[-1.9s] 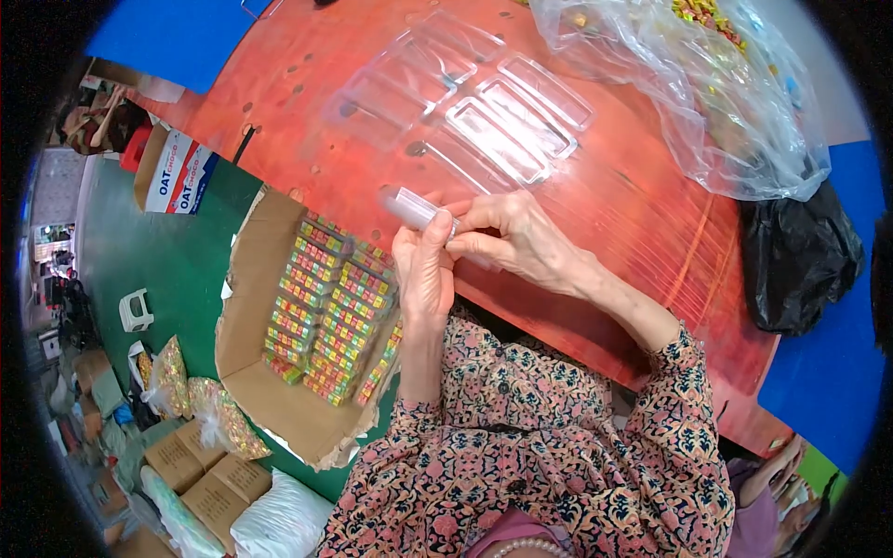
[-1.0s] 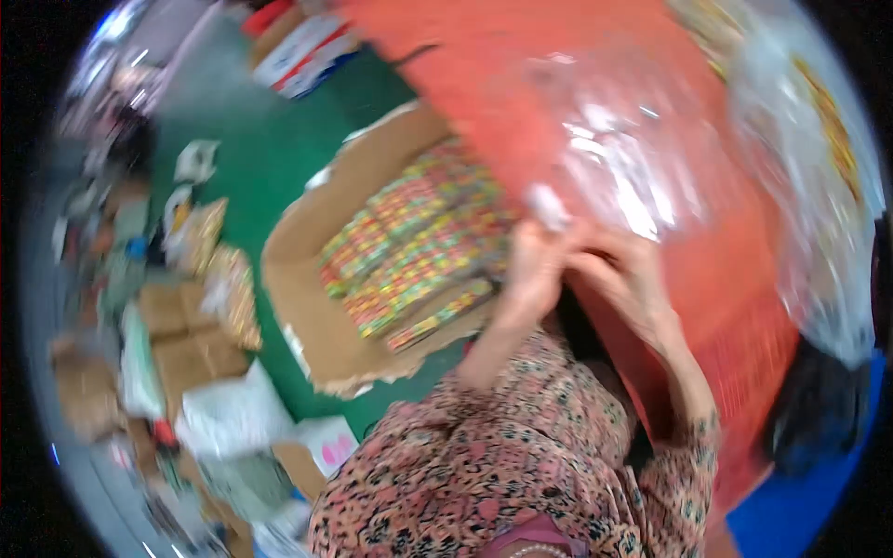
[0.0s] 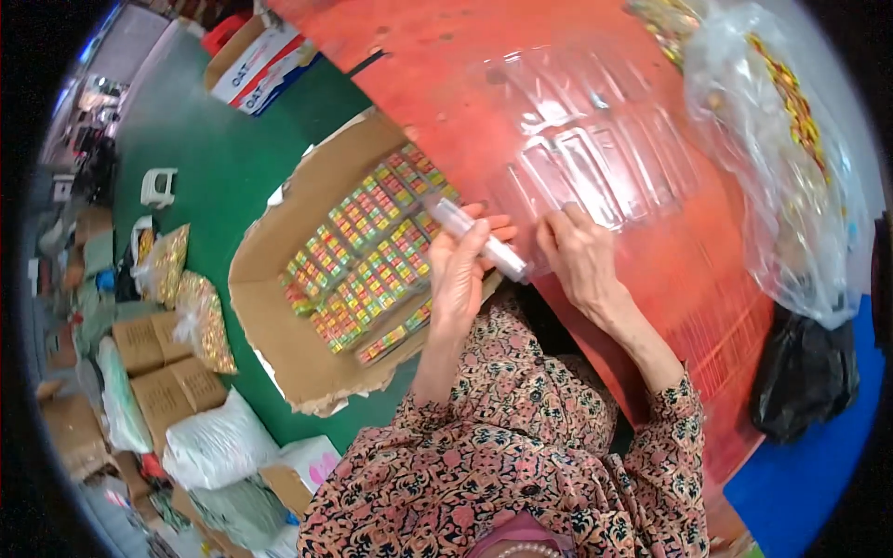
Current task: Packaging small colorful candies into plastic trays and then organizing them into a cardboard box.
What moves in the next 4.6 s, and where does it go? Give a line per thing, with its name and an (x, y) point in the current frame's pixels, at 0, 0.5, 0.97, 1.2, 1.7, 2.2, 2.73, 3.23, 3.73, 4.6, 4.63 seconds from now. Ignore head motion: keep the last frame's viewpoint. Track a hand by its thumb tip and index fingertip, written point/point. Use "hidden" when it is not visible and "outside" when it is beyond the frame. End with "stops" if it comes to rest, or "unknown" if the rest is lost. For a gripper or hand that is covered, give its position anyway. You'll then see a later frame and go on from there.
stack of clear plastic trays: (476, 239) (478, 239) (486, 237) (507, 238) (680, 286) (730, 286) (730, 286) (730, 286) (717, 287) (661, 278) (661, 278)
clear plastic tray: (530, 204) (582, 180) stops
left hand: (482, 222)/(479, 208) (490, 227)/(476, 208) (484, 226)/(478, 207) (493, 229)/(496, 209) (582, 253)/(544, 198) (621, 157)/(624, 100) (612, 124)/(609, 85) (607, 116)/(600, 75) (685, 288)/(683, 252) (656, 255)/(658, 251) (655, 255)/(656, 249)
right hand: (551, 225)/(555, 226) (527, 251)/(536, 248) (509, 253)/(517, 249) (502, 275)/(513, 251) (673, 300)/(679, 280) (649, 209)/(685, 172) (602, 143)/(631, 113) (633, 161)/(663, 126) (707, 293)/(713, 291) (680, 275)/(673, 267) (684, 273)/(678, 266)

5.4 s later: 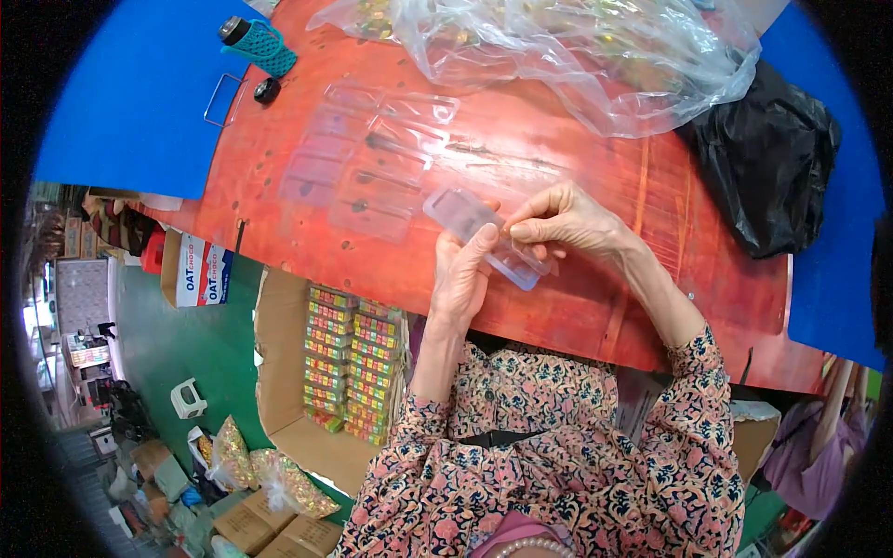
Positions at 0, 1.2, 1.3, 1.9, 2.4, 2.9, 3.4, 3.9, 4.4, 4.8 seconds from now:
stack of clear plastic trays: (483, 239) (476, 231) (480, 234) (482, 246) (485, 245) (482, 249) (470, 255) (466, 259) (456, 267) (454, 265)
clear plastic tray: (500, 234) (511, 132) stops
clear plastic tray: hidden hidden hidden hidden hidden hidden hidden hidden (466, 257) (470, 239)
left hand: (492, 225)/(491, 204) (473, 228)/(478, 204) (479, 230)/(482, 207) (474, 236)/(479, 216) (475, 238)/(480, 223) (481, 246)/(479, 218) (466, 246)/(466, 229) (475, 260)/(469, 227) (454, 268)/(453, 249) (450, 273)/(451, 263)
right hand: (514, 229)/(509, 236) (496, 236)/(498, 228) (493, 255)/(494, 254) (496, 241)/(497, 254) (525, 192)/(535, 194) (498, 266)/(506, 276) (510, 221)/(511, 215) (490, 282)/(490, 282) (489, 266)/(490, 264) (491, 265)/(499, 262)

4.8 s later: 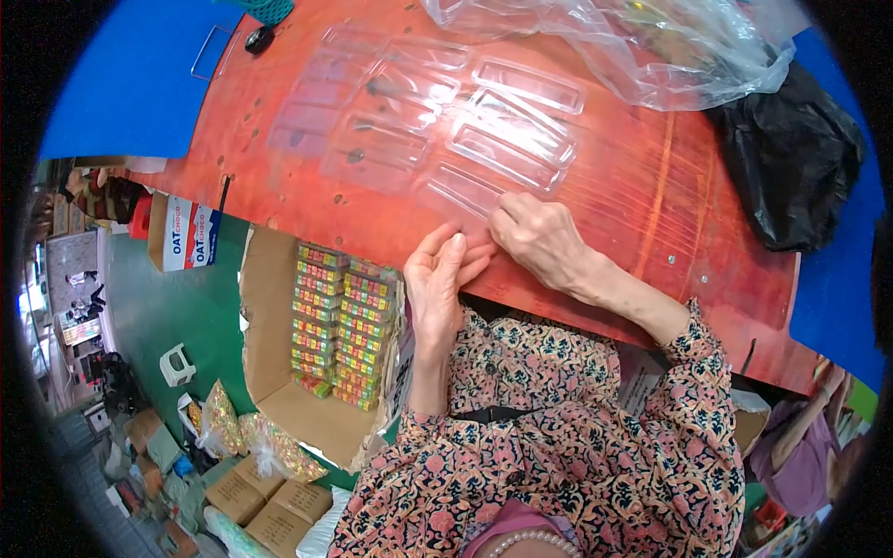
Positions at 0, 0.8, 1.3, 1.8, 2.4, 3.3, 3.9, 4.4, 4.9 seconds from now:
large clear bag of candies: (628, 20) (628, 20) (628, 20) outside outside stops
left hand: (456, 234)/(456, 223) (538, 207)/(518, 148) (536, 128)/(518, 61) (559, 17)/outside (548, 338)/(557, 320) (523, 298)/(519, 284) (545, 256)/(541, 248) (527, 316)/(526, 299) (511, 271)/(531, 258)
right hand: (501, 228)/(510, 225) (550, 149)/(549, 135) (580, 63)/(578, 39) (607, 45)/(611, 15) (644, 160)/(650, 148) (651, 160)/(653, 148) (660, 188)/(660, 165) (660, 169)/(663, 148) (684, 100)/(680, 85)

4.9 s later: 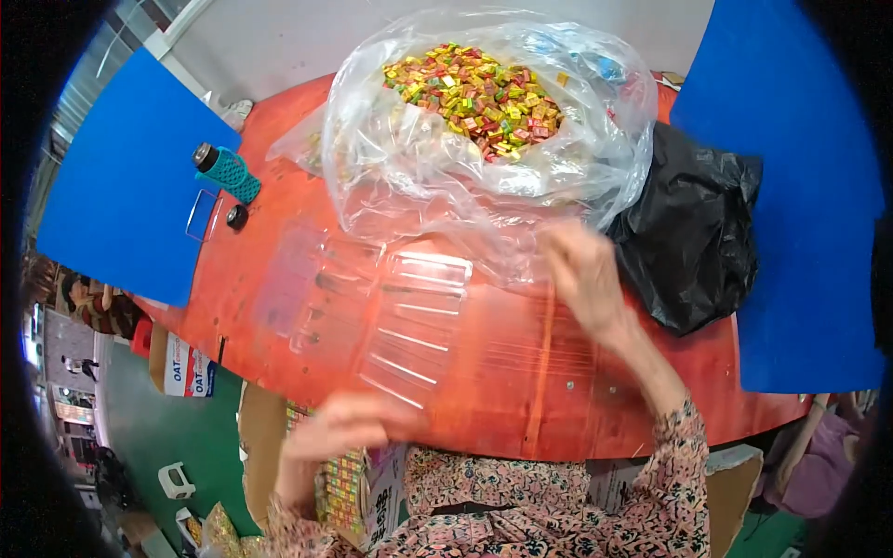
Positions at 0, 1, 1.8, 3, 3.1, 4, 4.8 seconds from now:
handful of colorful candies: hidden (492, 126) (449, 154) (358, 356) (367, 350) (371, 375) (379, 369)
green wrapped candy: hidden hidden (471, 131) (374, 334) (384, 328) (384, 354) (395, 347)
left hand: (396, 430)/(422, 417) (470, 104)/(488, 108) (428, 126)/(452, 126) (332, 335)/(354, 319) (342, 329)/(363, 315) (344, 355)/(366, 338) (352, 348)/(375, 333)
right hand: (551, 245)/(546, 231) (520, 54)/(522, 51) (610, 112)/(609, 106) (546, 93)/(554, 89) (540, 78)/(546, 70) (462, 276)/(457, 270) (436, 271)/(437, 263)

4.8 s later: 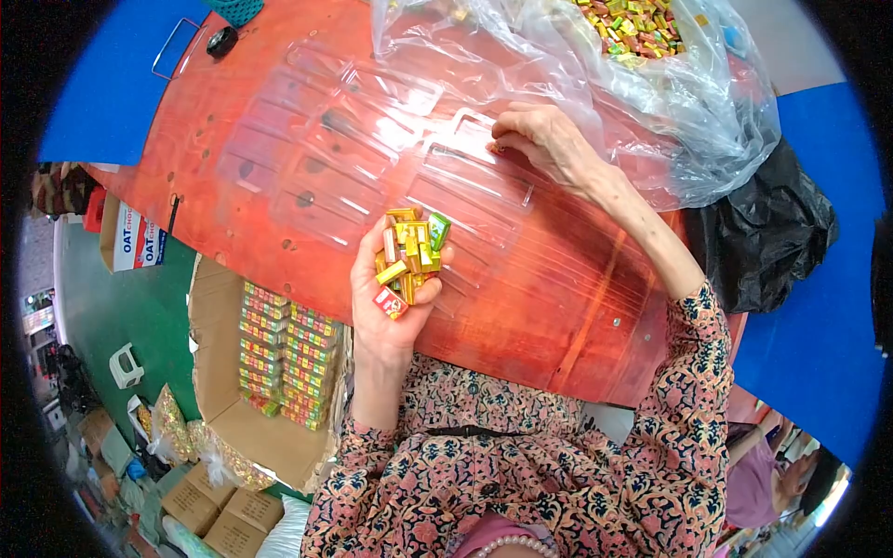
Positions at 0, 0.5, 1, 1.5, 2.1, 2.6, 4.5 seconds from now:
handful of colorful candies: (409, 258) (422, 257) (443, 254) (451, 251) (453, 249) (466, 248) (465, 250)
green wrapped candy: (438, 230) (452, 230) (474, 229) (526, 163) (543, 154) (539, 204) hidden
yellow wrapped candy: hidden hidden hidden (468, 220) (471, 219) (480, 218) (510, 165)
red wrapped candy: (389, 246) (403, 243) (426, 239) (435, 238) (438, 237) (459, 237) (455, 240)
left hand: (374, 222)/(412, 206) (386, 219)/(425, 205) (408, 215)/(450, 204) (420, 215)/(459, 205) (422, 211)/(461, 203) (440, 210)/(477, 206) (442, 213)/(478, 208)
right hand: (499, 143)/(501, 134) (513, 136)/(506, 131) (476, 204)/(469, 203) (539, 152)/(535, 150) (556, 135)/(534, 138) (491, 220)/(486, 211) (524, 160)/(515, 152)

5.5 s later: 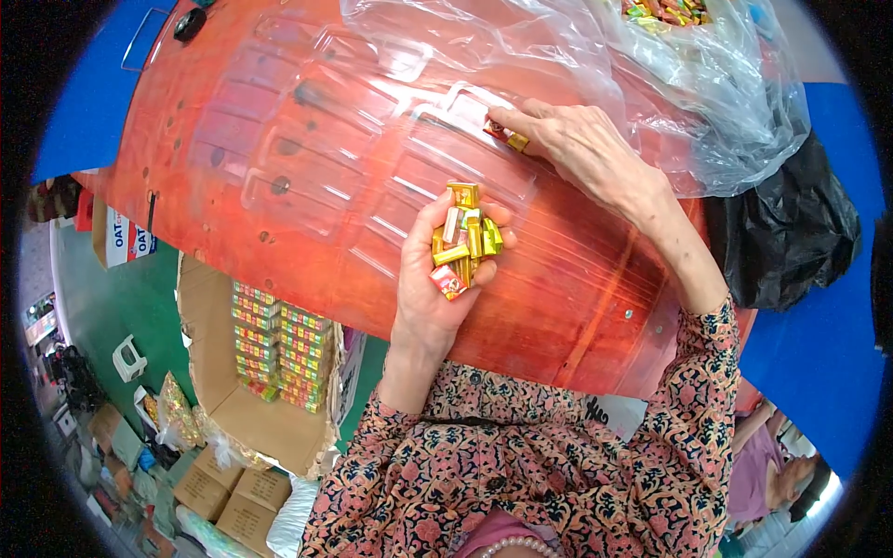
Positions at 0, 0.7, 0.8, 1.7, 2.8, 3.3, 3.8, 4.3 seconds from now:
handful of colorful candies: (463, 237) (474, 250) (481, 255) (486, 261) (472, 259) (478, 258) (502, 283) (496, 268)
green wrapped candy: hidden (601, 195) (600, 204) (558, 218) stops
red wrapped candy: hidden (589, 210) (588, 211) (577, 219) (535, 142) stops
red wrapped candy: (452, 225) (458, 235) (465, 240) (472, 244) (458, 243) (465, 242) (496, 270) (548, 150)
left hand: (436, 196)/(477, 189) (445, 207)/(491, 198) (452, 212)/(497, 203) (454, 218)/(498, 210) (441, 216)/(483, 210) (444, 215)/(488, 206) (476, 228)/(512, 229) (477, 224)/(517, 222)
right hand: (536, 135)/(506, 114) (622, 166)/(572, 159) (598, 205)/(571, 172) (591, 225)/(591, 211) (554, 142)/(553, 128) (544, 152)/(541, 137) (521, 246)/(509, 238) (563, 137)/(568, 136)

